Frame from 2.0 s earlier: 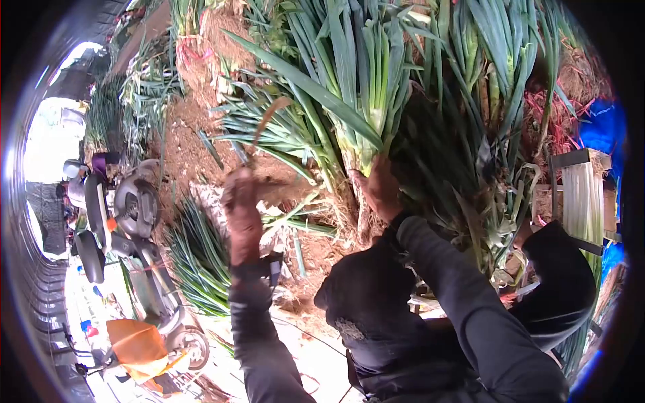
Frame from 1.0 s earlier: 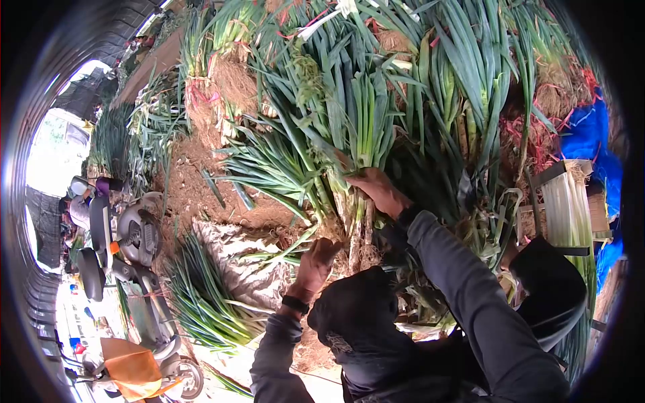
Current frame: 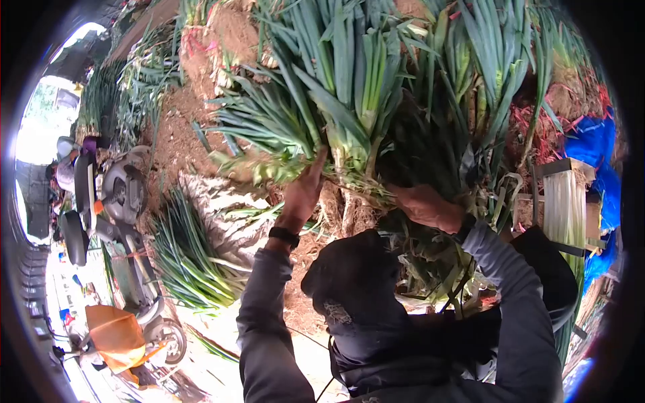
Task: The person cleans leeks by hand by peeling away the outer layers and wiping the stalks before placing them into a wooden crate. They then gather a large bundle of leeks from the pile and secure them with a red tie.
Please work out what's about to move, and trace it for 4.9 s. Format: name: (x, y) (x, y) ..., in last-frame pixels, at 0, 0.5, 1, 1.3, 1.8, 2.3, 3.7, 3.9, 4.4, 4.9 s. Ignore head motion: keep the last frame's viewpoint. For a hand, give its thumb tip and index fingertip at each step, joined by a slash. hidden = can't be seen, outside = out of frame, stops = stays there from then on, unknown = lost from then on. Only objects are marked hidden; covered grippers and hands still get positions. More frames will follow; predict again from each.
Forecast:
thick leek: (355, 131) (355, 131) (355, 131) (355, 131) (363, 125) (367, 131) hidden (598, 126) (506, 125) (458, 125)
withered leek leaves: (302, 171) (309, 175) (359, 53) hidden hidden hidden hidden hidden hidden hidden
left hand: (319, 179)/(325, 159) (344, 198)/(348, 180) (293, 241)/(281, 226) (304, 225)/(304, 219) (336, 215)/(333, 208) (352, 207)/(340, 203) (368, 178)/(368, 172) (382, 102)/(377, 101) (445, 67)/(460, 67) (437, 80)/(421, 62)
right hand: (402, 209)/(392, 196) (371, 207)/(362, 193) (390, 44)/(395, 29) outside (364, 172)/(374, 172) (361, 174)/(370, 170) (565, 100)/(555, 100) (542, 161)/(530, 144) (479, 237)/(461, 210) (469, 124)/(469, 113)

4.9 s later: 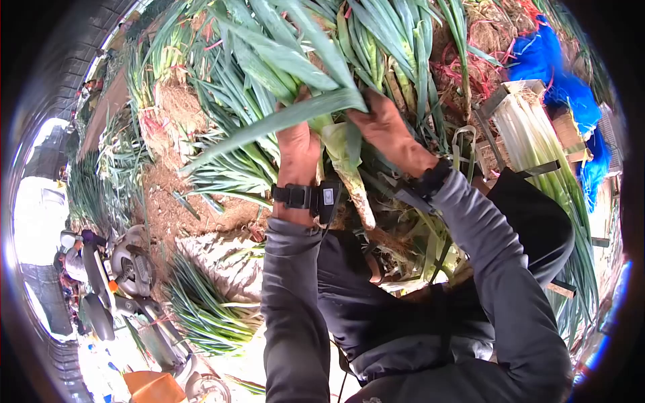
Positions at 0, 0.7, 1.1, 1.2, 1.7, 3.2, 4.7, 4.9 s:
thick leek: (321, 119) (276, 111) (271, 124) (266, 117) (274, 127) (265, 87) (271, 140) (280, 135)
left hand: (304, 92)/(294, 83) (250, 89)/(242, 89) (222, 110)/(238, 100) (225, 111)/(245, 97) (237, 122)/(256, 115) (253, 77)/(266, 73) (230, 121)/(245, 123) (247, 114)/(262, 120)
right hand: (350, 109)/(350, 100) (418, 202)/(420, 176) (362, 192)/(359, 171) (353, 178)/(346, 175) (428, 242)/(434, 234) (412, 121)/(412, 120) (385, 224)/(388, 237) (406, 254)/(400, 254)

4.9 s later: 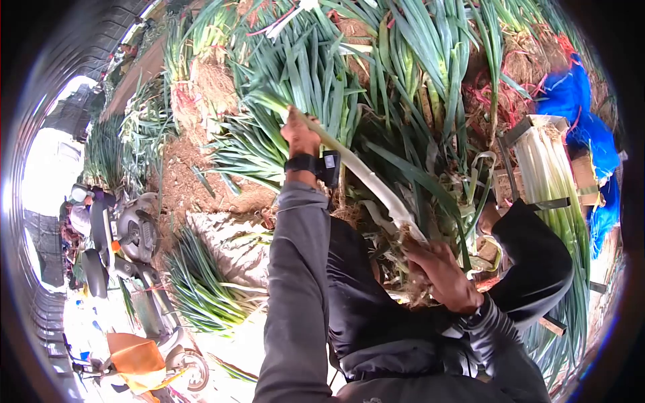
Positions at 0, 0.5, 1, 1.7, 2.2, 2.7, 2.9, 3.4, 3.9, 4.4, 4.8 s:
thick leek: (314, 127) (282, 136) (285, 112) (270, 102) (391, 92) hidden hidden (577, 218) (575, 214) hidden hidden
left hand: (283, 103)/(296, 111) (253, 118)/(267, 124) (246, 105)/(255, 105) (258, 94)/(258, 97) (400, 92)/(399, 90) (441, 117)/(439, 114) (445, 118)/(444, 118) (465, 146)/(460, 143) (471, 157)/(463, 153) (412, 107)/(411, 102) (280, 108)/(288, 104)
right hand: (413, 257)/(406, 257) (513, 285)/(508, 272) (415, 175)/(413, 170) (451, 199)/(440, 177) (435, 101)/(423, 102) unknown

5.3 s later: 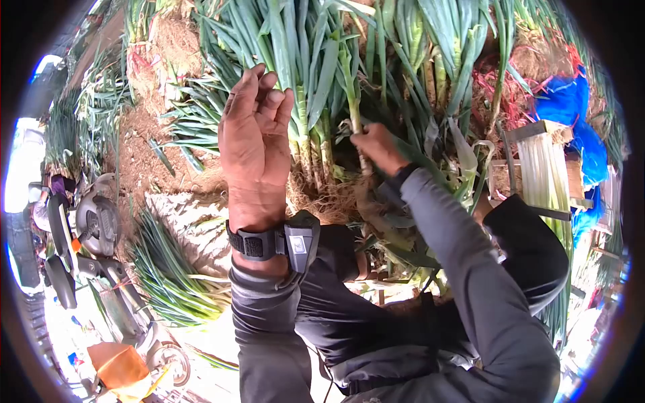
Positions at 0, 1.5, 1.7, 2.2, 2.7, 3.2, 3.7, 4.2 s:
slender leek: (351, 86) (325, 51) (337, 43) (433, 85) (426, 72) (373, 54) (418, 73) (435, 89)
left hand: (248, 80)/(259, 70) (294, 25)/(294, 17) (332, 28)/(314, 15) (428, 66)/(426, 60) (422, 58)/(424, 56) (341, 25)/(372, 29) (410, 46)/(416, 33) (426, 53)/(429, 32)
right hand: (352, 138)/(358, 146) (422, 241)/(421, 231) (432, 223)/(430, 210) (446, 113)/(445, 103) (469, 147)/(462, 137) (441, 196)/(442, 189) (421, 117)/(420, 104) (441, 137)/(438, 126)

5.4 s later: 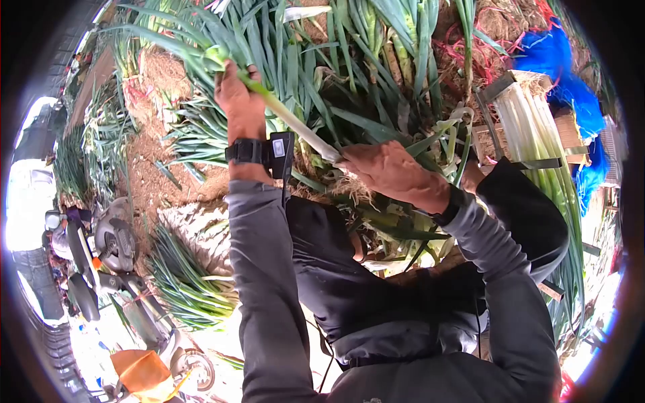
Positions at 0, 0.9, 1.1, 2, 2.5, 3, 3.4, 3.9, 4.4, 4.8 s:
slender leek: (252, 86) (237, 83) (238, 84) (331, 40) (331, 36) (366, 52) (259, 47) (285, 58) hidden (572, 194)
left hand: (228, 60)/(228, 61) (201, 68)/(209, 67) (202, 73)/(215, 69) (333, 40)/(334, 32) (341, 41)/(335, 28) (368, 52)/(364, 36) (260, 41)/(241, 40) (283, 55)/(275, 53) (359, 53)/(364, 52) (395, 72)/(399, 73)
right hand: (344, 168)/(353, 155) (406, 152)/(413, 124) (368, 149)/(364, 137) (347, 24)/(349, 32) (342, 16)/(354, 14) (379, 45)/(377, 42) (425, 160)/(430, 160) (349, 77)/(340, 72) unknown

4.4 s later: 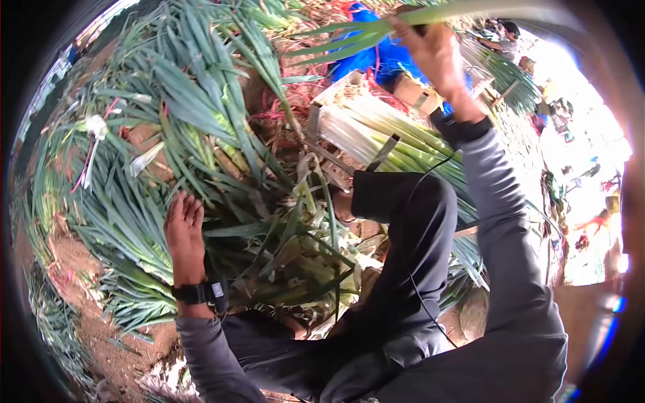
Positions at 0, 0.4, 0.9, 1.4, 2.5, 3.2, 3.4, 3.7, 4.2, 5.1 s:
slender leek: (418, 17) (434, 143) (415, 137) hidden hidden hidden hidden hidden hidden hidden
leek with long roots: hidden hidden hidden hidden (163, 277) (155, 289) (157, 272) (143, 229) (175, 216) (126, 239)
left hand: (177, 198)/(182, 191) (203, 198)/(210, 193) (220, 188)/(226, 185) (158, 213)/(165, 204) (95, 296)/(96, 287) (95, 307)/(95, 299) (101, 294)/(104, 291) (126, 258)/(138, 256) (163, 206)/(166, 197) (111, 233)/(111, 226)
right hand: (392, 28)/(396, 27) (426, 144)/(427, 141) (407, 146)/(410, 142) (403, 120)/(392, 113) (180, 297)/(184, 294) (176, 305)/(183, 305) (184, 272)/(195, 273) (202, 244)/(202, 238) (231, 245)/(226, 230) (227, 252)/(229, 248)

